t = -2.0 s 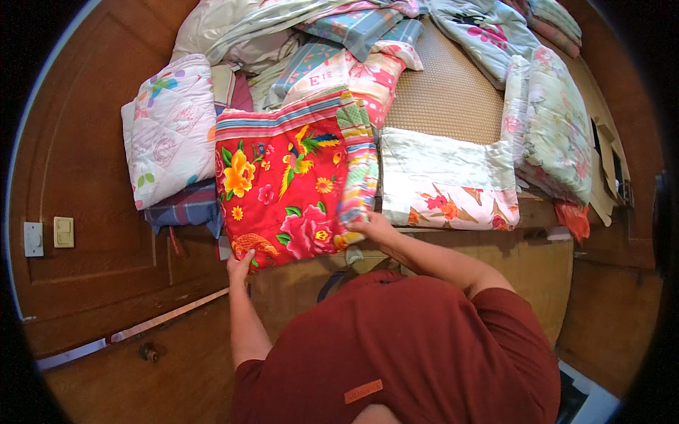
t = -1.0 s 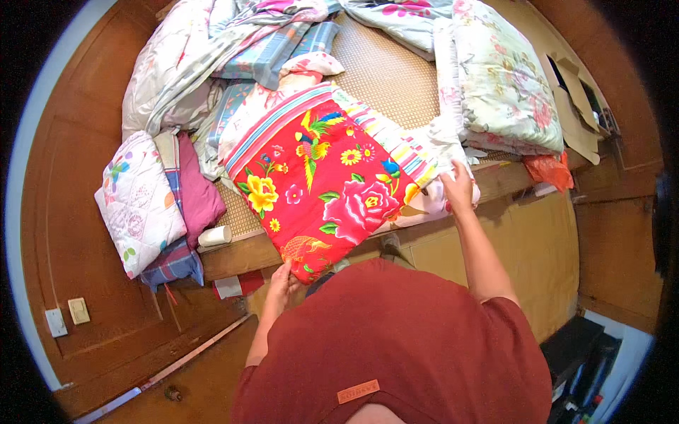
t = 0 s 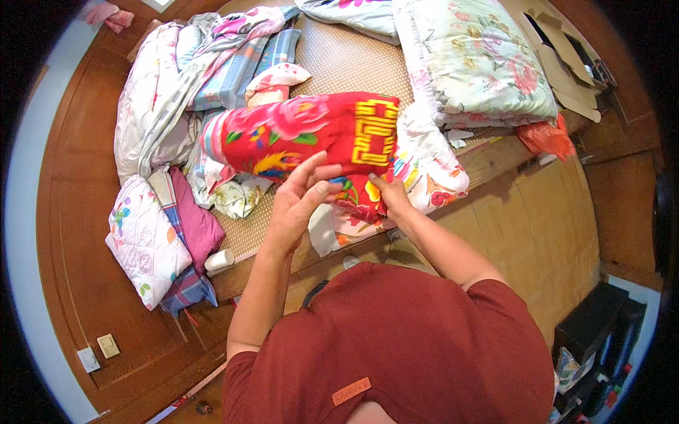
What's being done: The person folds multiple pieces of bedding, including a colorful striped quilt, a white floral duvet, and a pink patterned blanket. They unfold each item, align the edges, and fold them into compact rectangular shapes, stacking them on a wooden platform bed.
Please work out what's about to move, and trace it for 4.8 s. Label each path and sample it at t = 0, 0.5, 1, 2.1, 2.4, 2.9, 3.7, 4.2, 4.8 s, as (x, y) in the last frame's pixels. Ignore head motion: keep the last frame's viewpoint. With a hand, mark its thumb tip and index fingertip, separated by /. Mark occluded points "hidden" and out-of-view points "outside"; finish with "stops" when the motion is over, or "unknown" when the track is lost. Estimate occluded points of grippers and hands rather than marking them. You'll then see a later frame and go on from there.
red floral quilt with striped edge: (313, 143) (331, 143) (320, 180) (306, 194) (307, 189) (304, 194) (327, 175) (354, 169) (334, 134)
left hand: (325, 182)/(324, 156) (286, 227)/(287, 218) (269, 208)/(269, 202) (290, 266)/(292, 267) (295, 271)/(298, 269) (298, 275)/(301, 270) (276, 222)/(268, 208) (264, 164)/(241, 161) (210, 172)/(216, 164)
right hand: (371, 177)/(369, 172) (382, 150)/(382, 148) (355, 250)/(352, 242) (395, 164)/(401, 149) (393, 156)/(395, 149) (371, 203)/(365, 174) (413, 182)/(406, 176) (435, 194)/(439, 187) (404, 103)/(400, 99)

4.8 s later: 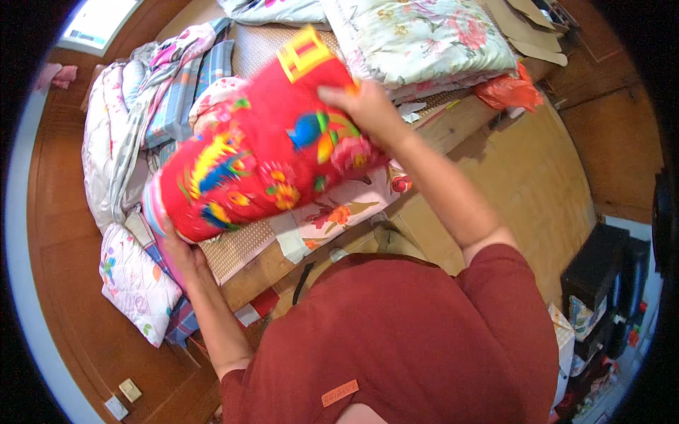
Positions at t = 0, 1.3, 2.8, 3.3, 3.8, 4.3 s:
red floral quilt with striped edge: (265, 148) (201, 130) (338, 178) (341, 178) (339, 182) (337, 189)
left hand: (166, 216)/(171, 204) (89, 224)/(97, 198) (305, 214)/(280, 195) (272, 231)/(255, 223) (280, 231)/(294, 231) (290, 240)/(295, 248)
right hand: (325, 98)/(322, 94) outside (369, 144)/(368, 118) (396, 123)/(409, 98) (407, 125)/(402, 134) (397, 128)/(397, 140)

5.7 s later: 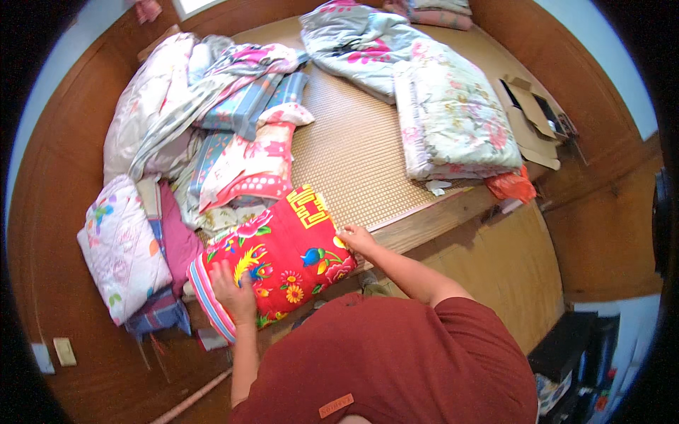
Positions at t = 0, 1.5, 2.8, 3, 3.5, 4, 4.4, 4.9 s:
red floral quilt with striped edge: (274, 263) (265, 251) stops
pink towel with white roses: (255, 70) (255, 70) (255, 70) (255, 70) (255, 70) (264, 85) (324, 124) (324, 131)
blue flower-patterned pillow: (242, 106) (242, 106) (242, 106) (242, 106) (282, 109) (296, 90) (397, 135) (397, 135)
blue flower-patterned pillow: (217, 154) (217, 154) (311, 127) (297, 172) stops
coral and cream striped towel: (253, 161) (253, 161) (351, 136) (348, 134) (348, 134) (348, 134) hidden hidden
left hand: (245, 273)/(222, 262) (299, 228)/(280, 222) (378, 157)/(379, 163) (369, 170)/(370, 176) (281, 122)/(284, 134) (313, 94)/(312, 98) (430, 172)/(429, 178) (323, 195)/(303, 193)
right hand: (338, 234)/(344, 228) (485, 164)/(476, 163) (401, 138)/(395, 142) (401, 163)/(400, 164) (408, 171)/(406, 174) (404, 157)/(401, 160) (414, 136)/(401, 144) (418, 144)/(416, 149)

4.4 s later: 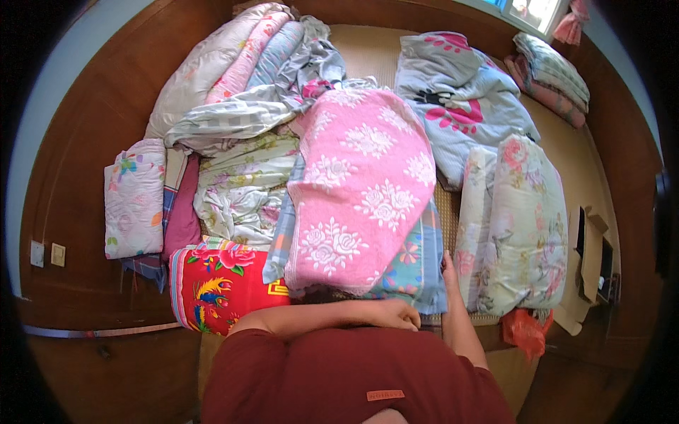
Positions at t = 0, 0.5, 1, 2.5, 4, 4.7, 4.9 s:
pink towel with white roses: (359, 185) (360, 189) (363, 187) (411, 333) (378, 201) (367, 202) (367, 202)
left hand: (418, 319)/(416, 319) (306, 268)/(290, 254) (300, 257)/(304, 254) (152, 365)/(160, 367) (271, 268)/(266, 251) (261, 251)/(254, 240) (306, 234)/(296, 224)
right hand: (446, 251)/(428, 250) (441, 267)/(437, 268) (392, 256)/(385, 257) (585, 337)/(597, 316) (466, 281)/(465, 272) (464, 281)/(470, 271) (443, 246)/(452, 235)

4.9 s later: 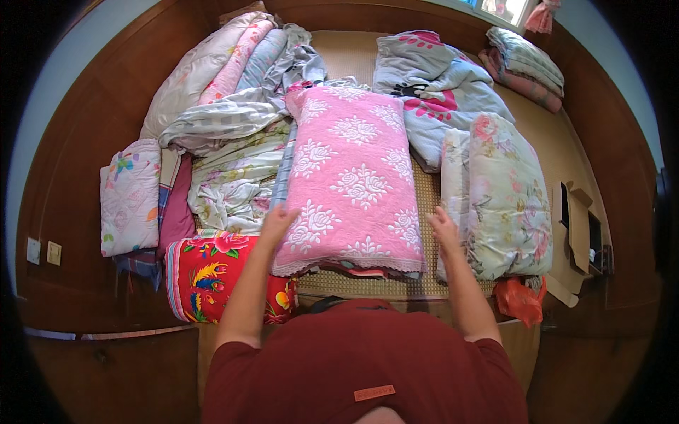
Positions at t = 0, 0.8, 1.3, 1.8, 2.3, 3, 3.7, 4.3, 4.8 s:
pink towel with white roses: (352, 182) (343, 181) (220, 147) (232, 170) stops
blue flower-patterned pillow: hidden hidden (330, 141) (330, 141) (333, 161) (367, 185) stops
coral and cream striped towel: hidden hidden (346, 197) (346, 197) (372, 201) (423, 234) (389, 251) (393, 270) (400, 269)
left hand: (301, 213)/(291, 205) (293, 179)/(289, 165) (149, 181)/(146, 175) (260, 215)/(251, 202) (304, 231)/(294, 231) (371, 285)/(368, 267) (336, 245)/(353, 241) (342, 257)/(366, 245) (301, 245)/(324, 243)
right hand: (431, 220)/(439, 211) (413, 202)/(406, 201) (283, 176)/(283, 173) (391, 229)/(401, 222) (414, 237)/(414, 236) (397, 253)/(396, 250) (432, 281)/(426, 282) (417, 255)/(400, 247) (496, 260)/(479, 243)

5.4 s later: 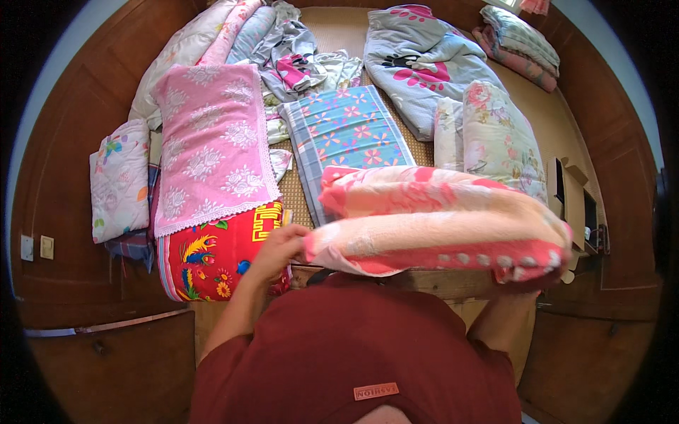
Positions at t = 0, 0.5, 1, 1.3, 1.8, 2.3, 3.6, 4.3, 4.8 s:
coral and cream striped towel: (435, 225) (372, 206) (343, 39) (349, 116) (361, 164) (362, 171) (350, 164) (197, 112) (201, 142)
left hand: (304, 243)/(310, 236) (246, 169)/(252, 168) (167, 60)/(178, 48) (271, 173)/(269, 163) (299, 231)/(299, 222) (302, 247)/(306, 240) (317, 167)/(314, 161) (138, 162)/(128, 161) (203, 173)/(186, 164)
right hand: (540, 256)/(531, 225) (517, 142)/(502, 135) (506, 17)/(485, 9) (444, 134)/(437, 133) (440, 197)/(440, 194) (444, 213)/(449, 205) (406, 172)/(405, 173) (247, 152)/(250, 148) (351, 175)/(360, 168)

